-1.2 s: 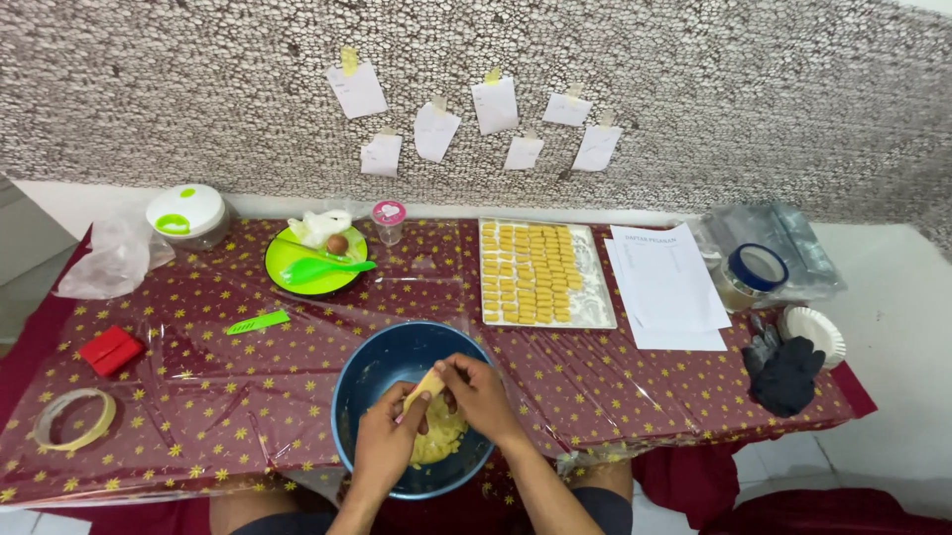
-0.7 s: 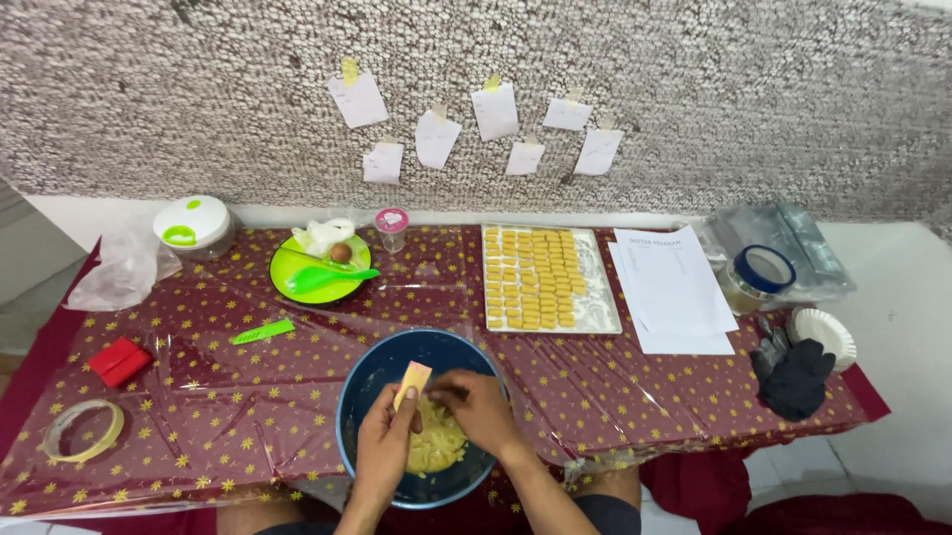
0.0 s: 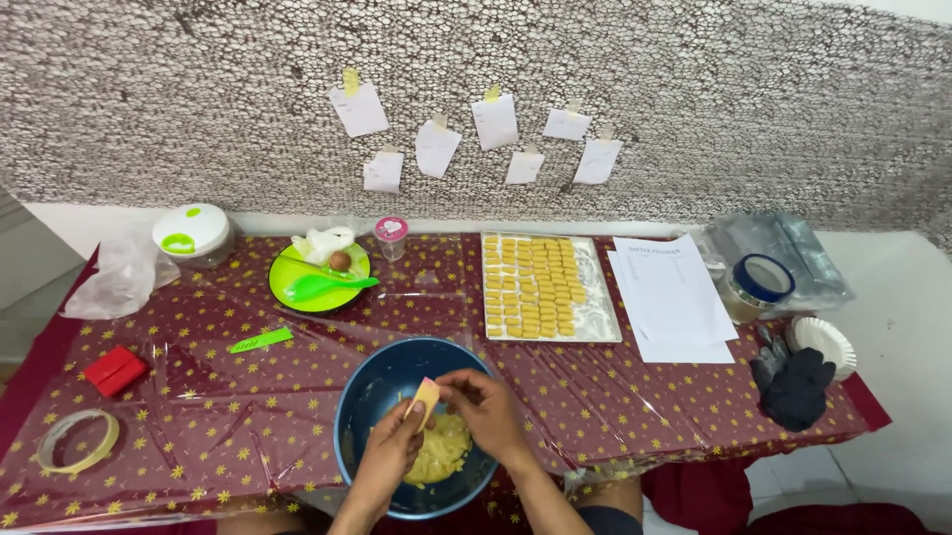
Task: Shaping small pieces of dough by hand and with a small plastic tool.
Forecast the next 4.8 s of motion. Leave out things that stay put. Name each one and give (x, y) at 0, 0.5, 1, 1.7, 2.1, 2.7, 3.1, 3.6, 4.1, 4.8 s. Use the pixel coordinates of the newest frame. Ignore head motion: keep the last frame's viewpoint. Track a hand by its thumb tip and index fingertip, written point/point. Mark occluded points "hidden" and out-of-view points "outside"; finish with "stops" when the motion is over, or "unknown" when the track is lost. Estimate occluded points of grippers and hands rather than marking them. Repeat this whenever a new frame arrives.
left hand: (420, 399)/(433, 423) (423, 398)/(433, 421) (422, 402)/(436, 393) (427, 404)/(441, 406) (433, 406)/(437, 431) (426, 406)/(435, 430) (422, 404)/(430, 429) (410, 400)/(423, 418) (416, 399)/(432, 416) (427, 404)/(438, 408)
right hand: (440, 389)/(435, 384) (437, 387)/(432, 385) (439, 388)/(432, 396) (441, 390)/(434, 399) (439, 387)/(433, 398) (439, 388)/(433, 394) (438, 388)/(429, 392) (445, 379)/(442, 402) (443, 381)/(435, 389) (434, 397)/(428, 375)

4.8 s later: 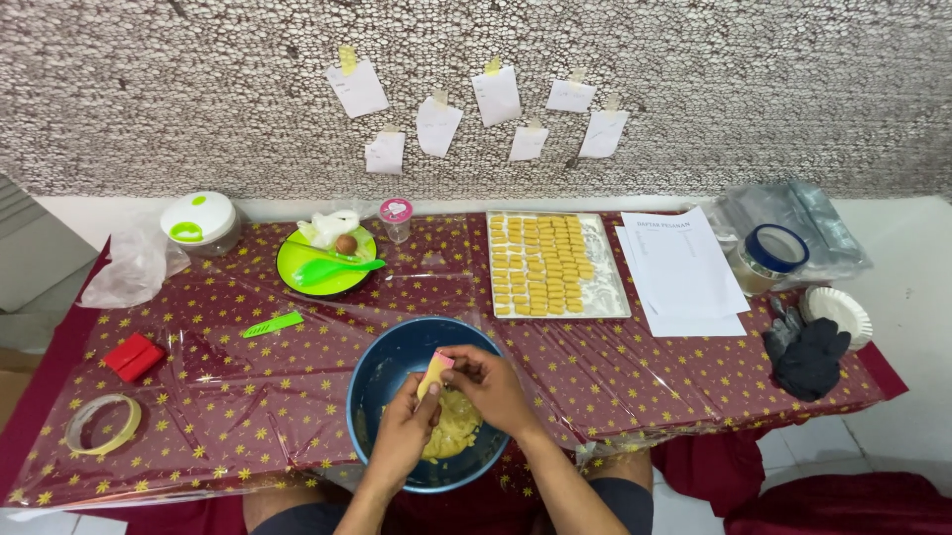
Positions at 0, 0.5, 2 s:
left hand: (437, 382)/(448, 386) (422, 373)/(441, 392) (429, 392)/(441, 365)

